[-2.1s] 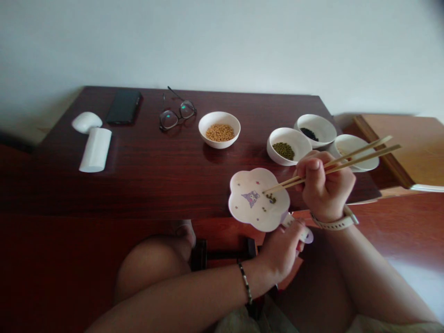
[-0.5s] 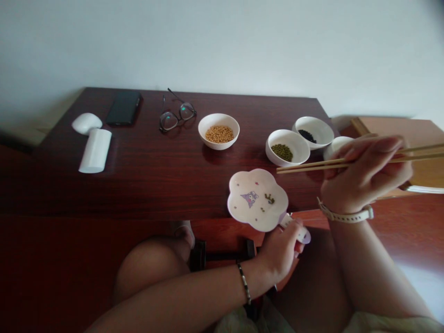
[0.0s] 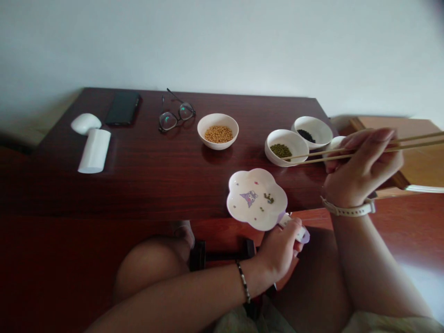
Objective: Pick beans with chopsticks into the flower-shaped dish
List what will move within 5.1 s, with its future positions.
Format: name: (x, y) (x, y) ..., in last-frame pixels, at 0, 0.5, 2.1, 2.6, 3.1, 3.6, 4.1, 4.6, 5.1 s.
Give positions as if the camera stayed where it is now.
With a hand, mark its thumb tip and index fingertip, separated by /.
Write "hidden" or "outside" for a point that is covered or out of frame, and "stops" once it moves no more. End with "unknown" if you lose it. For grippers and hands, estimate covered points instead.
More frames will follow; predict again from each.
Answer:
pair of wooden chopsticks: (361, 152) (321, 162) (363, 151) (342, 158) (323, 165) (321, 167) (318, 168) (344, 165) (360, 147)
right hand: (379, 128)/(346, 151) (309, 155)/(298, 175) (387, 128)/(348, 149) unknown

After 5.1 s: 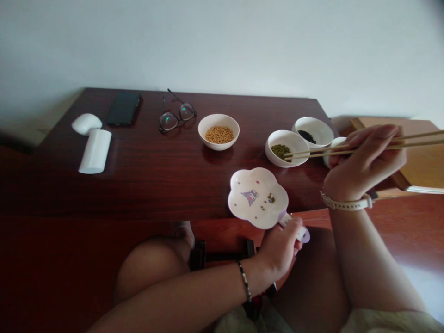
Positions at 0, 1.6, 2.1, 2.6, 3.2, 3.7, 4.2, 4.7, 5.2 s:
pair of wooden chopsticks: (362, 148) (373, 150) (338, 164) (329, 170) (341, 169) (344, 162) (336, 166) (329, 171) (352, 152)
right hand: (386, 125)/(349, 146) (408, 126)/(363, 146) (333, 148)/(316, 168) (310, 164)/(303, 180) (320, 162)/(309, 180) (334, 149)/(319, 172) unknown

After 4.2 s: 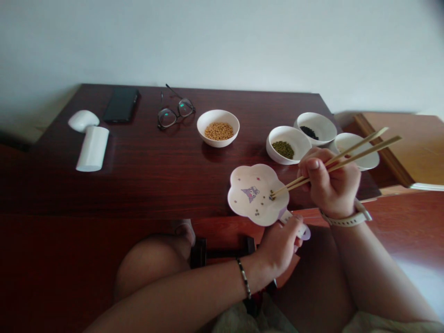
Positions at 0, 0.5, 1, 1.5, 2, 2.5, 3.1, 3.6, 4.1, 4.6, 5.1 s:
pair of wooden chopsticks: (340, 163) (332, 167) (357, 148) (380, 129) (341, 160) (321, 169) (321, 169) (323, 169) (329, 168) stops

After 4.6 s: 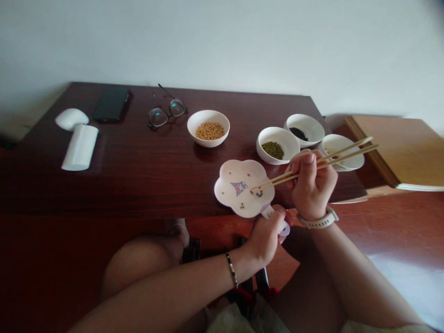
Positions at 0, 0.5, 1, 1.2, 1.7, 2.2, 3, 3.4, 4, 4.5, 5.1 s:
pair of wooden chopsticks: (312, 167) (310, 167) (373, 138) (357, 139) (302, 158) (296, 160) (317, 154) (351, 145) (344, 148) (293, 166) (286, 170)
right hand: (308, 154)/(294, 172) (305, 155)/(292, 174) (398, 121)/(360, 139) (371, 120)/(338, 141) (298, 147)/(287, 167) (291, 148)/(282, 168) (319, 137)/(301, 161) (357, 127)/(331, 146) (357, 129)/(328, 148) (289, 153)/(280, 173) (276, 160)/(272, 180)

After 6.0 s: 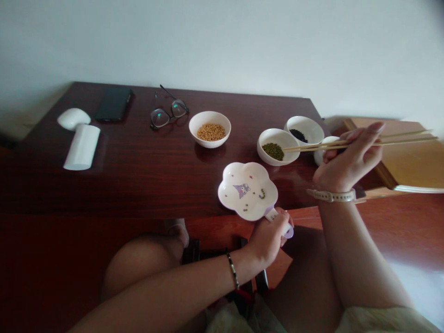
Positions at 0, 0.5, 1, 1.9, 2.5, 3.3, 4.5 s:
pair of wooden chopsticks: (357, 144) (349, 145) (346, 145) (319, 161) (290, 174) (293, 176) (361, 145)
left hand: (291, 212)/(289, 228) (289, 207)/(292, 230) (291, 204)/(296, 235) (290, 203)/(296, 235) (293, 205)/(290, 224) (294, 204)/(287, 224) (290, 204)/(294, 232)
right hand: (381, 126)/(353, 143) (365, 127)/(337, 143) (362, 130)/(335, 144) (325, 141)/(307, 166) (277, 168)/(273, 186) (281, 170)/(278, 188) (376, 123)/(342, 148)

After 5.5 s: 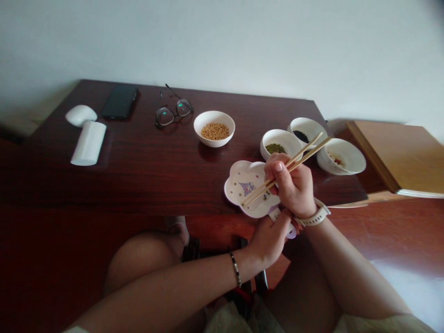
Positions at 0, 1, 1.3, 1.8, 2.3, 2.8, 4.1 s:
pair of wooden chopsticks: (285, 170) (322, 150) (306, 157) (304, 157) (302, 158) (278, 169) (266, 175)
flower-shaped dish with handle: (253, 189) (253, 189) (253, 189) (254, 189) (254, 190) (255, 194) (253, 200)
left hand: (292, 206)/(295, 229) (292, 206)/(296, 233) (292, 207)/(296, 233) (292, 207)/(296, 234) (293, 209)/(295, 232) (296, 216)/(294, 236) (295, 220)/(293, 244)
right hand: (275, 163)/(272, 182) (317, 139)/(302, 161) (299, 147)/(290, 169) (296, 148)/(288, 169) (292, 149)/(285, 171) (268, 157)/(269, 177) (254, 164)/(256, 178)

